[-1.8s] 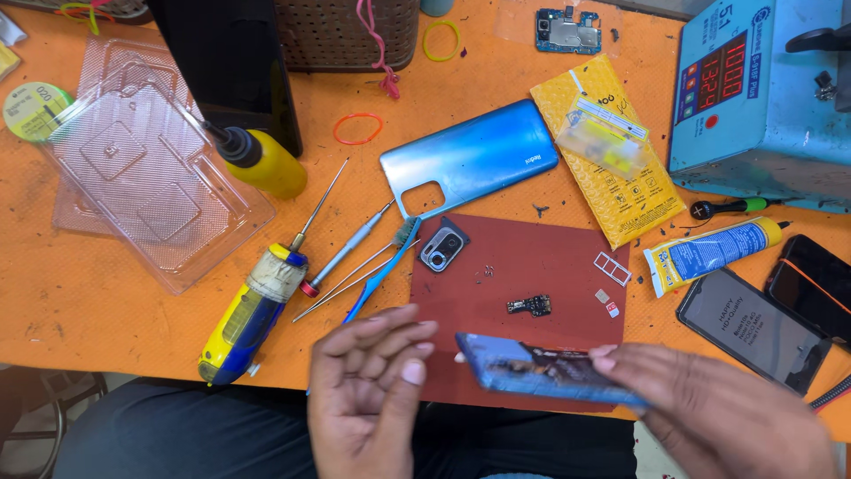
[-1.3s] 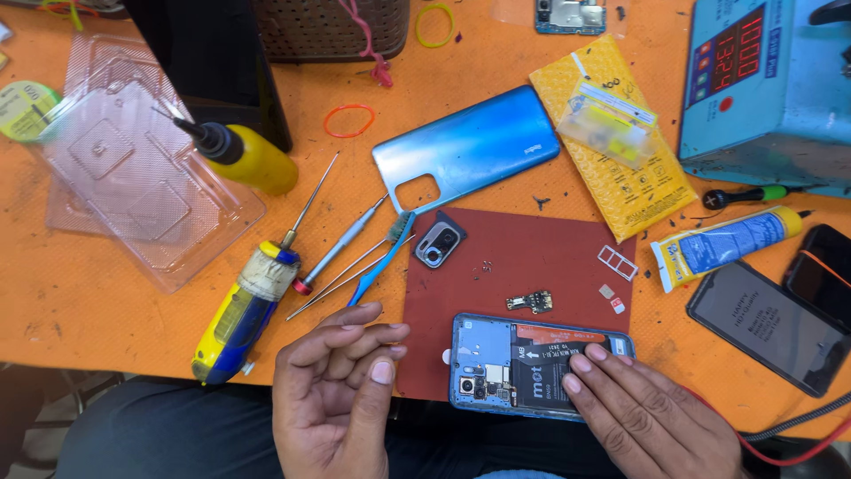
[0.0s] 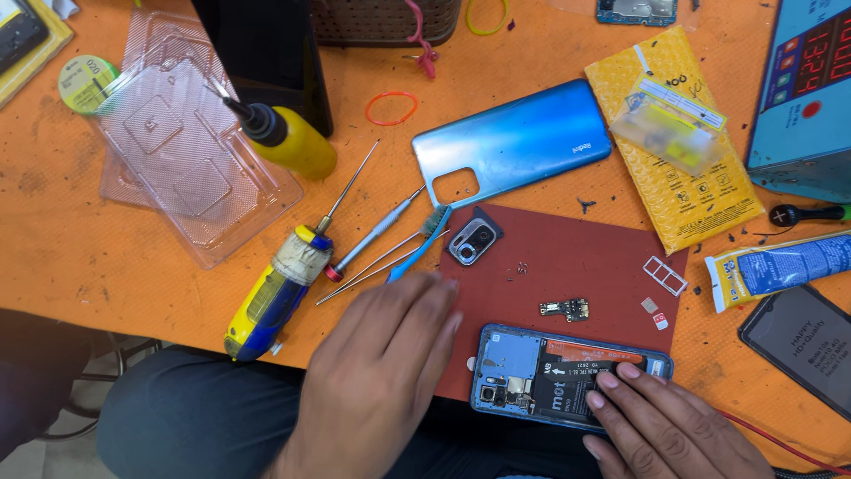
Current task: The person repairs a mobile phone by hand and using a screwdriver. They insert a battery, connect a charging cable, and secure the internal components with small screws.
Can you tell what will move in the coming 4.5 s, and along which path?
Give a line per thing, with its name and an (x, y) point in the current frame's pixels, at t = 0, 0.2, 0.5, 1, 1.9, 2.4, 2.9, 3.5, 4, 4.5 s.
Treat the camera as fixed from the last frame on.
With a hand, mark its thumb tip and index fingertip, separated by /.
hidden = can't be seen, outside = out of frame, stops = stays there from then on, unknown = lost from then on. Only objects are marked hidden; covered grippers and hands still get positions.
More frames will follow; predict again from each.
camera lens cover: (473, 238) (473, 238) (490, 247) (470, 339) (449, 335) stops
left hand: (457, 324)/(448, 291) (482, 282)/(469, 231) (480, 281)/(471, 237) (456, 368)/(462, 334) (454, 398)/(467, 385) (487, 404)/(515, 408) (485, 409)/(505, 405) (475, 460)/(508, 443) (464, 424)/(489, 415) (465, 409)/(495, 406)
right hand: (594, 436)/(597, 397) (589, 439)/(598, 401) (578, 432)/(599, 395) (548, 433)/(552, 419) (551, 423)/(539, 410) (580, 429)/(550, 417) (585, 428)/(550, 419) (586, 463)/(556, 448) (576, 467)/(550, 449) (579, 463)/(554, 459)

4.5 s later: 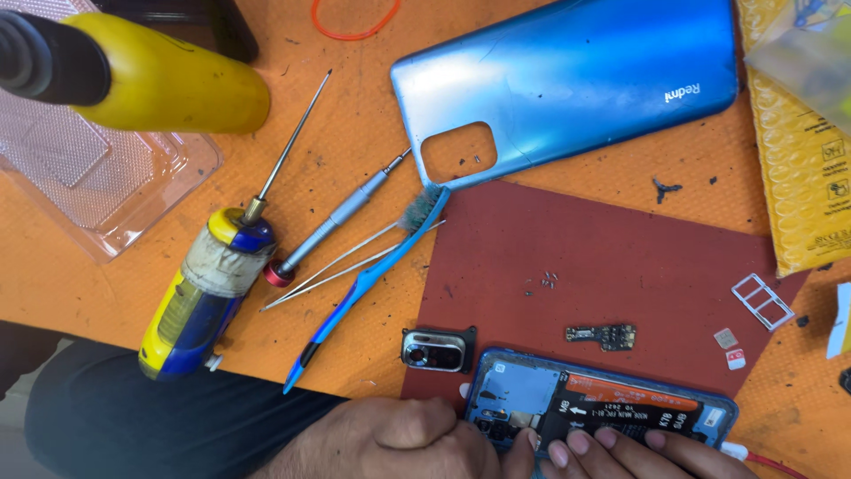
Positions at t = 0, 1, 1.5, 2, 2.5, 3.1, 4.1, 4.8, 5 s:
camera lens cover: (437, 351) (436, 358) (429, 368) (485, 446) (515, 442) (507, 417) (516, 443) stops
blue toothbrush: (363, 283) (363, 283) (341, 296) (358, 307) stops
silver precision screwdriver with red cap: (338, 217) (338, 217) (338, 217) (338, 217) (338, 217) (338, 217) (338, 217) (363, 201) (362, 171)
left hand: (460, 415)/(497, 424) (442, 444)/(414, 418) (415, 418)/(404, 368) (448, 477)/(457, 451) (466, 473)/(494, 432) (466, 464)/(482, 431) (367, 356)/(357, 344) (304, 299)/(308, 249) (320, 256)/(319, 228)
right hand: (590, 454)/(563, 452) (561, 438)/(563, 446) (603, 425)/(614, 419) (585, 433)/(613, 420) (553, 440)/(561, 433) (536, 441)/(524, 429) (768, 409)/(802, 391) (731, 411)/(774, 411) (752, 420)/(790, 407)

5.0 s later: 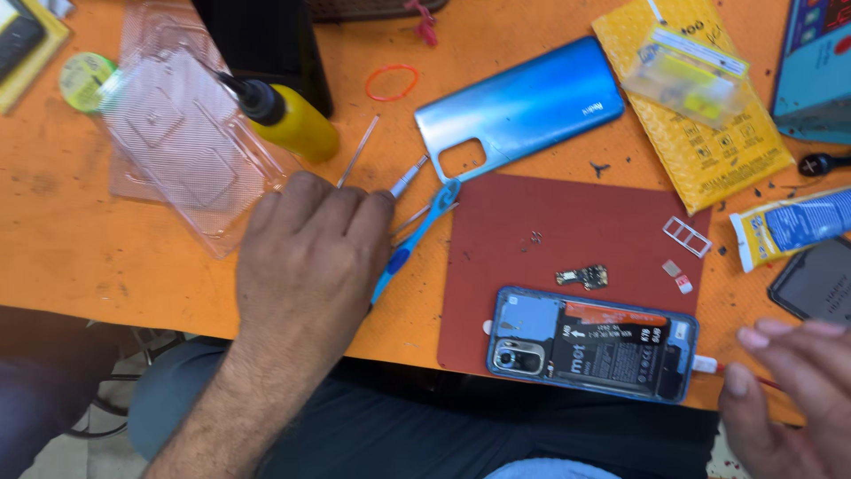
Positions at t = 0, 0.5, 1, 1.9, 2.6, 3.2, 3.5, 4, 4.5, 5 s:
silver precision screwdriver with red cap: (396, 189) (421, 329) (452, 255) (452, 269) (490, 309) (509, 329) (563, 343) hidden hidden hidden
left hand: (374, 230)/(375, 209) (424, 338)/(399, 280) (485, 263)/(463, 226) (499, 277)/(416, 225) (536, 319)/(461, 250) (555, 323)/(517, 281) (611, 354)/(654, 340) (586, 347)/(629, 311) (599, 344)/(637, 309) (556, 338)/(562, 306)
right hand: (730, 384)/(752, 362) (718, 343)/(700, 278) (629, 353)/(609, 310) (638, 372)/(627, 331) (640, 366)/(625, 323) (636, 366)/(625, 323) (637, 363)/(638, 320) (637, 365)/(640, 318) (640, 366)/(645, 325) (637, 369)/(640, 326)

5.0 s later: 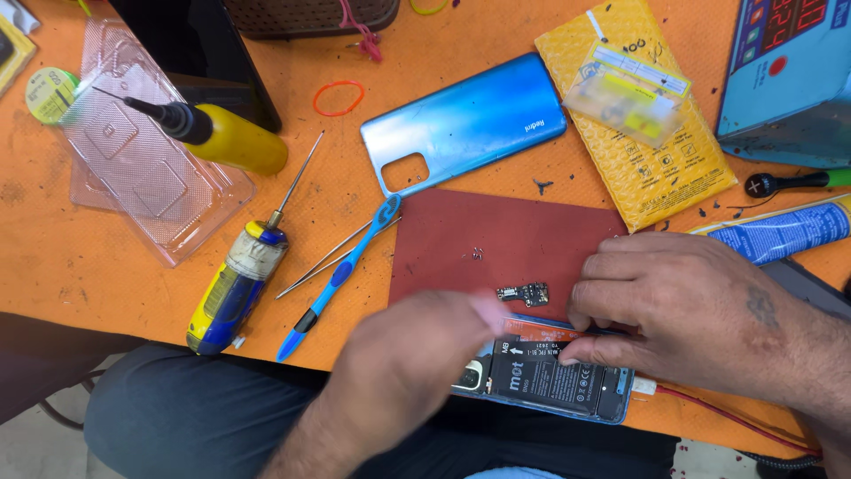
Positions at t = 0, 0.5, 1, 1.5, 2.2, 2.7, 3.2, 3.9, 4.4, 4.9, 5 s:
silver precision screwdriver with red cap: hidden (393, 232) (381, 278) (394, 407) (442, 443) (465, 442) (468, 439) (482, 462) (437, 340) (398, 234) (398, 235)
left hand: (491, 339)/(488, 307) (433, 247)/(342, 179) (430, 289)/(321, 234) (449, 410)/(337, 384) (479, 443)/(451, 401) (513, 432)/(464, 397) (507, 416)/(478, 406) (521, 466)/(478, 417) (469, 398)/(456, 374) (436, 246)/(349, 180) (439, 247)/(351, 182)
right hand: (582, 371)/(590, 327) (584, 369)/(593, 328) (586, 366)/(591, 321) (580, 361)/(593, 321) (580, 362)/(592, 319) (578, 361)/(585, 319) (581, 363)/(582, 323) (579, 364)/(562, 324) (575, 365)/(561, 329) (588, 353)/(591, 322) (587, 355)/(592, 321)

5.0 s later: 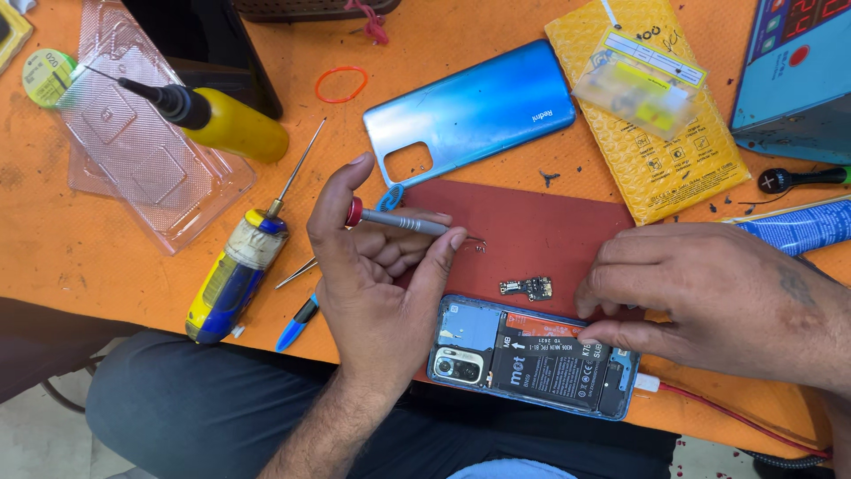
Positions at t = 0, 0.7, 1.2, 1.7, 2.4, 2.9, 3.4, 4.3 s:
silver precision screwdriver with red cap: (408, 224) (554, 352) (576, 356) (636, 384) (675, 400) (680, 404) (678, 431) (391, 235)
left hand: (449, 237)/(360, 168) (595, 369)/(525, 298) (603, 373)/(559, 314) (663, 422)/(677, 391) (677, 430)/(756, 431) (721, 441)/(775, 429) (699, 456)/(653, 388) (424, 247)/(325, 181)
right hand: (599, 349)/(605, 315) (610, 338)/(615, 306) (610, 346)/(611, 302) (611, 343)/(620, 309) (612, 341)/(617, 304) (615, 341)/(613, 305) (602, 342)/(604, 303) (597, 346)/(595, 313)

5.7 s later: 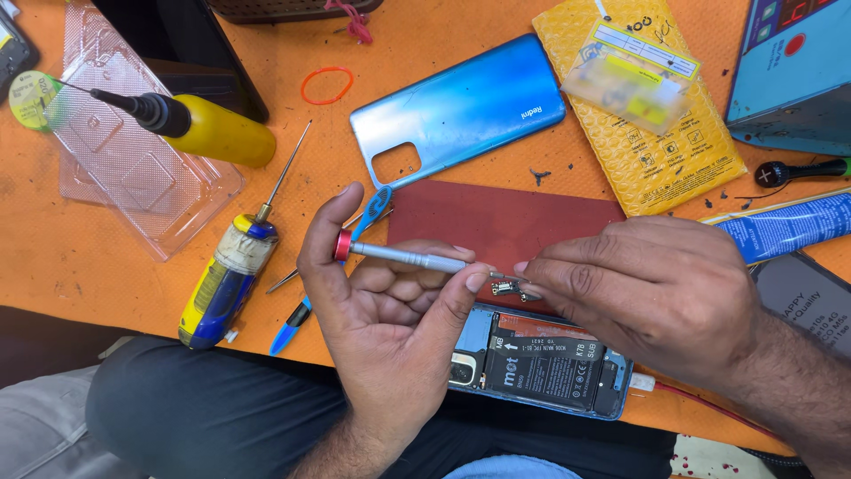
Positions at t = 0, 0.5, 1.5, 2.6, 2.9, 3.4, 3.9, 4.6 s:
silver precision screwdriver with red cap: (419, 259) (430, 272) (348, 392) (352, 383) (334, 338) (395, 321) (418, 306) (442, 352)
left hand: (469, 275)/(357, 197) (475, 290)/(362, 214) (409, 372)/(309, 367) (399, 376)/(286, 359) (378, 349)/(264, 309) (433, 344)/(309, 278) (460, 325)/(333, 259) (497, 356)/(353, 334)
right hand: (540, 300)/(540, 269) (548, 300)/(538, 270) (566, 337)/(526, 305) (568, 363)/(529, 338) (568, 359)/(530, 337) (541, 350)/(528, 327) (550, 348)/(533, 320) (544, 343)/(531, 322)

